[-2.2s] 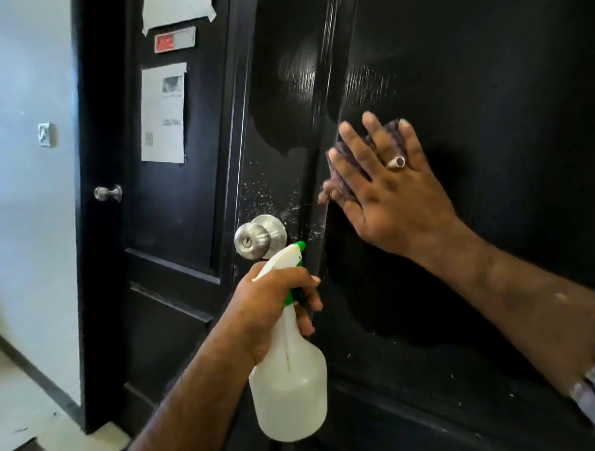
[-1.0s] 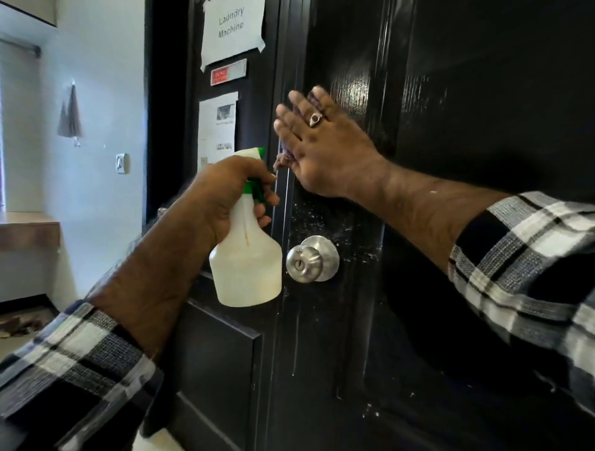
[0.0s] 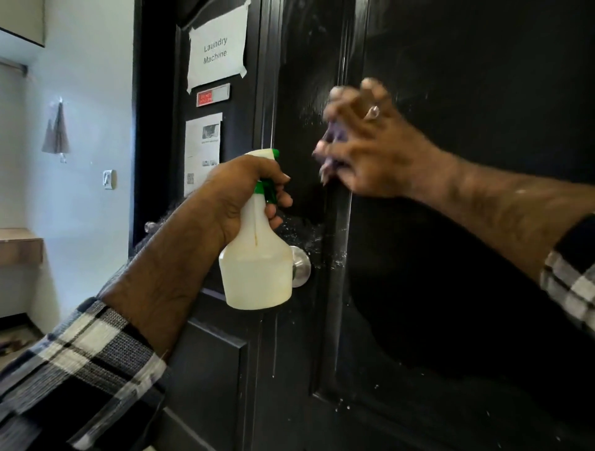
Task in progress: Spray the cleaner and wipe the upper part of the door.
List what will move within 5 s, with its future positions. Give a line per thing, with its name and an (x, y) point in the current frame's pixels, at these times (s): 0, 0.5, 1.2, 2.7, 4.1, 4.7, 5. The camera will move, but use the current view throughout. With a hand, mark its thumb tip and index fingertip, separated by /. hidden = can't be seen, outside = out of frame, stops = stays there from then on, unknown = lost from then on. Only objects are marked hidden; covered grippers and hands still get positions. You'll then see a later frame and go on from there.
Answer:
white spray bottle with green nozzle: (256, 240) (268, 246) (269, 261) (292, 347) outside outside outside
purple checkered cloth: (338, 138) (343, 178) (333, 240) (355, 294) (386, 286) (446, 334) (520, 397)
left hand: (283, 184)/(281, 188) (297, 189)/(295, 194) (301, 205)/(297, 210) (325, 288)/(315, 275) (310, 416)/(293, 395) (358, 430)/(341, 418) (391, 444)/(376, 423)
right hand: (333, 165)/(328, 141) (341, 202)/(342, 191) (334, 249)/(340, 240) (354, 333)/(337, 291) (362, 304)/(369, 268) (409, 349)/(425, 311) (481, 407)/(497, 365)

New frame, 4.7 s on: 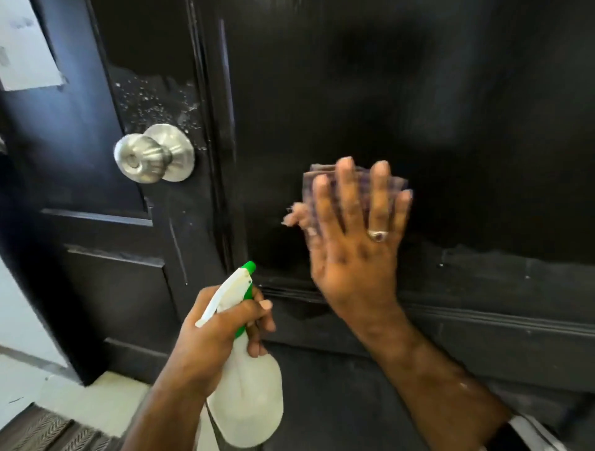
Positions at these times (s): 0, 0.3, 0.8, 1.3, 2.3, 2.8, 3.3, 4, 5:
white spray bottle with green nozzle: (242, 364) (269, 368) (310, 358) (338, 365) (401, 356) (442, 374) (440, 360) (423, 359) outside
purple checkered cloth: (351, 197) (416, 240) (456, 269) (511, 277) (519, 285) outside (561, 302) (499, 273) outside
left hand: (268, 309)/(255, 303) (300, 312)/(288, 297) (342, 303)/(328, 297) (380, 320)/(364, 315) (446, 317)/(423, 304) (495, 346)/(477, 332) (491, 316)/(454, 307) (454, 311)/(451, 304) outside
right hand: (316, 221)/(330, 177) (383, 258)/(398, 216) (416, 284)/(437, 246) (465, 286)/(494, 248) (488, 297)/(512, 260) (559, 306)/(593, 269) (525, 312)/(548, 273) (492, 292)/(488, 251) outside

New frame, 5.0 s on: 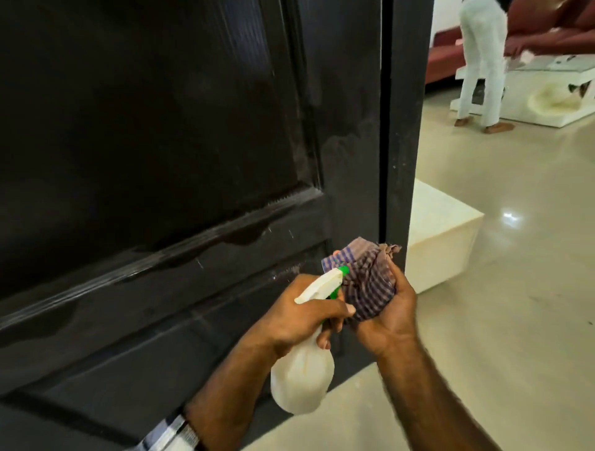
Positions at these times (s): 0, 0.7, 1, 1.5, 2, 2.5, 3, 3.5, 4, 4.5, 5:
white spray bottle with green nozzle: (307, 350) (275, 268) (262, 239) (241, 182) (270, 177) (262, 84) (268, 200) (146, 324) (101, 355) (59, 423) outside
purple checkered cloth: (364, 276) (368, 92) (324, 146) (307, 78) outside outside (335, 143) (295, 200) (217, 229) (221, 231) (225, 234)
left hand: (350, 307)/(342, 315) (311, 213)/(302, 226) (284, 167)/(270, 167) (272, 105)/(269, 115) (301, 107)/(297, 116) outside/(299, 4) (289, 140)/(287, 152) (171, 260)/(168, 276) (122, 287)/(119, 300) (73, 346)/(78, 358) (19, 388)/(3, 390)
right hand: (383, 258)/(353, 250) (351, 101)/(360, 85) (293, 180)/(309, 136) (291, 111)/(300, 61) outside outside (314, 167)/(333, 125) (281, 203)/(300, 187) (207, 244)/(213, 230) (217, 235)/(224, 230) (206, 254)/(229, 226)

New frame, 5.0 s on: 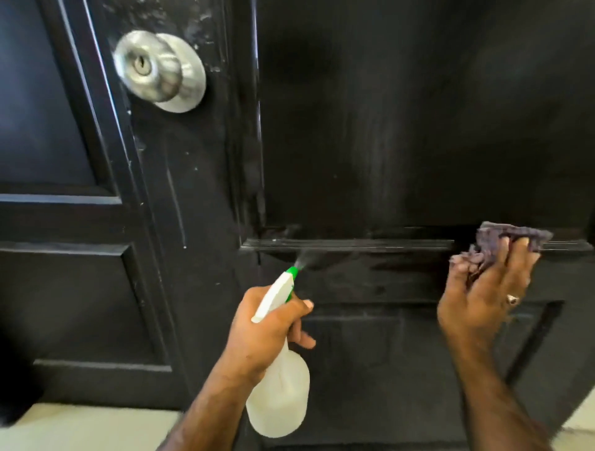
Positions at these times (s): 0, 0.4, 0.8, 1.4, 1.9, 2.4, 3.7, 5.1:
white spray bottle with green nozzle: (277, 361) (249, 356) (250, 357) (205, 365) (174, 355) (108, 345) (132, 352) (208, 358)
purple checkered cloth: (500, 248) (352, 256) (321, 249) (269, 246) (252, 228) (196, 185) (196, 277) (251, 276)
left hand: (308, 300)/(300, 295) (274, 298)/(269, 309) (279, 301)/(273, 313) (232, 309)/(224, 302) (195, 290)/(186, 288) (137, 278)/(133, 292) (150, 282)/(162, 297) (226, 300)/(234, 309)
right hand: (462, 260)/(505, 242) (363, 274)/(360, 241) (312, 273)/(320, 239) (262, 274)/(258, 237) (249, 256)/(237, 216) (208, 217)/(192, 169) (215, 297)/(190, 267) (262, 296)/(253, 262)

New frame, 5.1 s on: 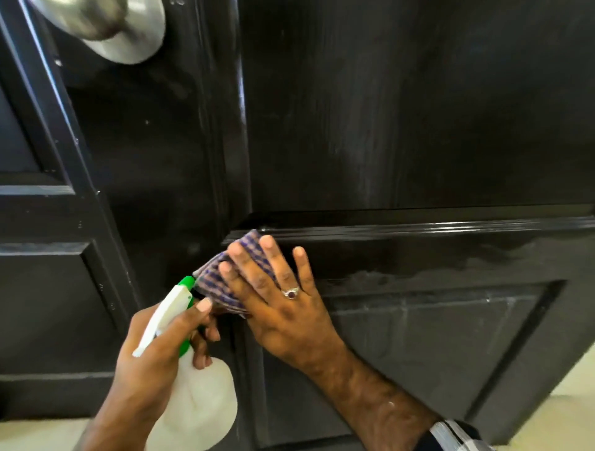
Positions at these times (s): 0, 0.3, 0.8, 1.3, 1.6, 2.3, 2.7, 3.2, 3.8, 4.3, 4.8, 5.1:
white spray bottle with green nozzle: (189, 378) (297, 355) (477, 335) (494, 323) (468, 338) (504, 309) (576, 275) (494, 358) (446, 392) (338, 410) (219, 435) outside
purple checkered cloth: (236, 273) (366, 261) outside outside (593, 240) (505, 263) outside outside (550, 296) (518, 302) (330, 313) (245, 328)
left hand: (207, 305)/(217, 315) (321, 301)/(312, 321) (514, 281)/(494, 300) (524, 264)/(517, 290) (514, 294)/(481, 299) (541, 267)/(526, 289) outside (533, 323)/(519, 326) (475, 351)/(453, 330) (369, 366)/(350, 342) (242, 371)/(236, 369) (197, 388)/(189, 377)
right hand: (250, 295)/(238, 257) (350, 281)/(372, 242) outside outside (589, 239)/outside (490, 278)/(505, 245) outside outside (540, 293)/(570, 281) (503, 305)/(519, 296) (319, 334)/(323, 311) (242, 355)/(233, 327)

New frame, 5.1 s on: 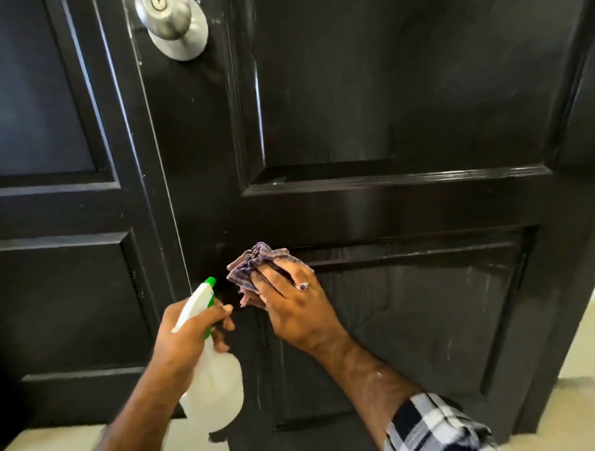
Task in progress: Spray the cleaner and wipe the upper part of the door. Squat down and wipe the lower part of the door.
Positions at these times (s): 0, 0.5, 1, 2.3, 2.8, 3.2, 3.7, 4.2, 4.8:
white spray bottle with green nozzle: (210, 361) (275, 358) (214, 378) (191, 398) (199, 420) outside outside outside outside
purple checkered cloth: (264, 270) (449, 250) (272, 268) (220, 285) (199, 302) (222, 275) (244, 330) (256, 412) (257, 429)
left hand: (228, 309)/(221, 302) (293, 312)/(281, 304) (237, 332)/(216, 317) (209, 362)/(201, 343) (215, 387)/(200, 363) (230, 442)/(221, 420) outside outside outside
right hand: (263, 293)/(255, 269) (440, 260)/(450, 246) (275, 285)/(273, 261) (240, 303)/(216, 282) (217, 325)/(196, 303) (221, 302)/(219, 270) (260, 348)/(241, 326) (286, 416)/(254, 403) (285, 434)/(254, 422)

